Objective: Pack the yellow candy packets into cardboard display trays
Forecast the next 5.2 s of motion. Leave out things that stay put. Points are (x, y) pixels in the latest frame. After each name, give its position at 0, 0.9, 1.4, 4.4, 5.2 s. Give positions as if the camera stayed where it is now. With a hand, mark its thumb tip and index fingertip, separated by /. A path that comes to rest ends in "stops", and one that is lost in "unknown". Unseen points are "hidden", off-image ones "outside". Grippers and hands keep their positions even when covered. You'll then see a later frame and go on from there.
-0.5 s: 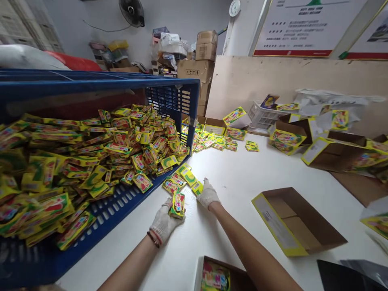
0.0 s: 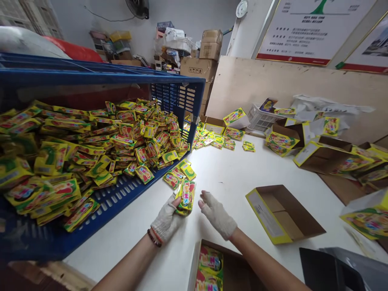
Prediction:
yellow candy packet: (186, 196) (186, 203) (185, 206) hidden hidden
left hand: (184, 196)/(186, 190) (182, 202)/(180, 194) (176, 208)/(178, 202) unknown
right hand: (196, 201)/(194, 193) (192, 208)/(189, 200) (201, 211)/(191, 196) (240, 281)/(234, 267) (247, 288)/(236, 271)

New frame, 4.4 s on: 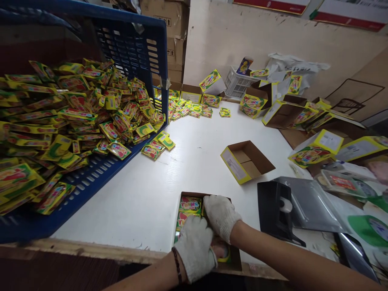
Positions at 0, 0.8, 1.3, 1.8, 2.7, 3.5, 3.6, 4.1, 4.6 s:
yellow candy packet: (151, 152) (151, 152) (151, 152) (160, 163) (180, 204) hidden hidden hidden hidden
yellow candy packet: (157, 146) (157, 146) (157, 146) (163, 160) (149, 198) (177, 200) (190, 204) (188, 204) hidden
right hand: (212, 213)/(208, 206) (217, 216)/(210, 209) (214, 222)/(202, 211) (213, 219)/(201, 210) (188, 215)/(183, 204) (195, 208)/(191, 208) (202, 199)/(197, 194) (201, 204)/(196, 204) (196, 211)/(190, 208)

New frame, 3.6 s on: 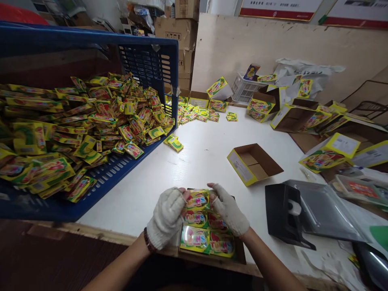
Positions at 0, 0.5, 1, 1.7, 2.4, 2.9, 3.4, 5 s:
blue plastic crate: (84, 116) (84, 116) (84, 116) (84, 116) (84, 116) (84, 116) (84, 116) (14, 128)
yellow candy packet: (133, 150) (133, 150) (134, 154) (219, 207) (217, 206) (218, 204) (218, 204) hidden
yellow candy packet: (176, 145) (176, 145) (176, 145) (176, 145) (176, 145) (181, 149) (184, 159) hidden
left hand: (184, 205)/(189, 191) (209, 248)/(199, 238) (134, 152)/(141, 150) (210, 220)/(204, 218) (183, 166)/(187, 165) (176, 151)/(179, 150) (185, 165)/(185, 151) (114, 182)/(120, 176)
right hand: (208, 196)/(204, 192) (207, 202)/(203, 202) (202, 208)/(196, 206) (219, 204)/(215, 205) (218, 218)/(210, 213) (220, 217)/(212, 215) (226, 194)/(220, 190) outside

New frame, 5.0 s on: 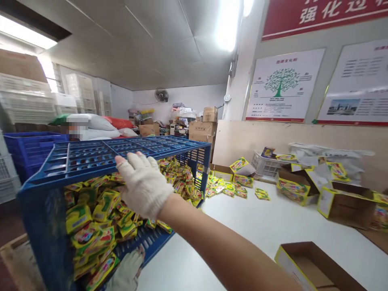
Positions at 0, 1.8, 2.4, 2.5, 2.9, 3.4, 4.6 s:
blue plastic crate: (118, 198) (199, 211) stops
left hand: (138, 263)/(145, 255) outside outside outside outside outside outside/(193, 276)
right hand: (122, 183)/(119, 157) outside outside outside outside outside outside

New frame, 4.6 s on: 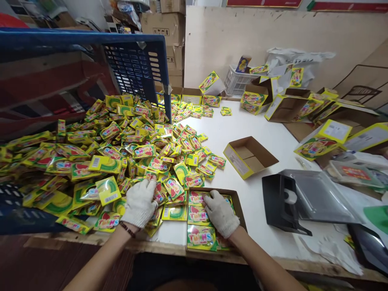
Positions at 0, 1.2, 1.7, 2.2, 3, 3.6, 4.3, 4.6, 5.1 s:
yellow candy packet: (159, 194) (222, 218) hidden hidden hidden hidden hidden hidden hidden
yellow candy packet: (173, 188) (175, 190) (178, 193) (214, 215) (223, 214) hidden hidden hidden hidden
yellow candy packet: hidden hidden hidden (178, 200) (181, 199) (183, 193) (201, 214) stops
yellow candy packet: hidden hidden hidden hidden hidden hidden (195, 180) (195, 180) (188, 173)
left hand: (155, 195)/(154, 180) (168, 200)/(177, 185) (183, 201)/(179, 176) unknown
right hand: (205, 201)/(205, 201) (234, 243)/(226, 236) unknown

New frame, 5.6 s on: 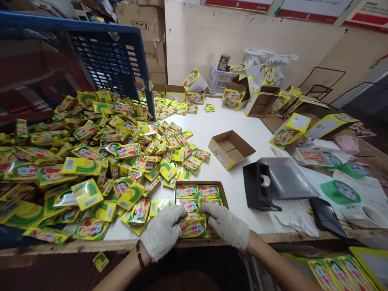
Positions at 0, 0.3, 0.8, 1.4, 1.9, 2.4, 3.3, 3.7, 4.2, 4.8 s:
yellow candy packet: hidden hidden hidden (144, 210) (178, 197) (187, 191) stops
yellow candy packet: hidden hidden hidden hidden (135, 199) (135, 199) (135, 199) (137, 200) (210, 206) (208, 207)
yellow candy packet: hidden hidden hidden hidden (133, 221) (133, 221) (133, 221) (133, 221) (142, 216) (150, 212)
left hand: (185, 219)/(187, 217) (167, 210)/(171, 209) (163, 202)/(165, 186) (148, 217)/(142, 207) (176, 217)/(163, 199) (182, 201)/(186, 195) (164, 195)/(169, 185) (137, 203)/(137, 198) (164, 210)/(168, 206) (146, 222)/(147, 200)
right hand: (209, 215)/(198, 211) (201, 217)/(198, 221) (202, 212)/(198, 214) (197, 200)/(195, 199) (182, 204)/(177, 197) (193, 184)/(189, 187) (182, 212)/(187, 188) (191, 204)/(191, 186) (209, 204)/(203, 201) (214, 220)/(210, 220)

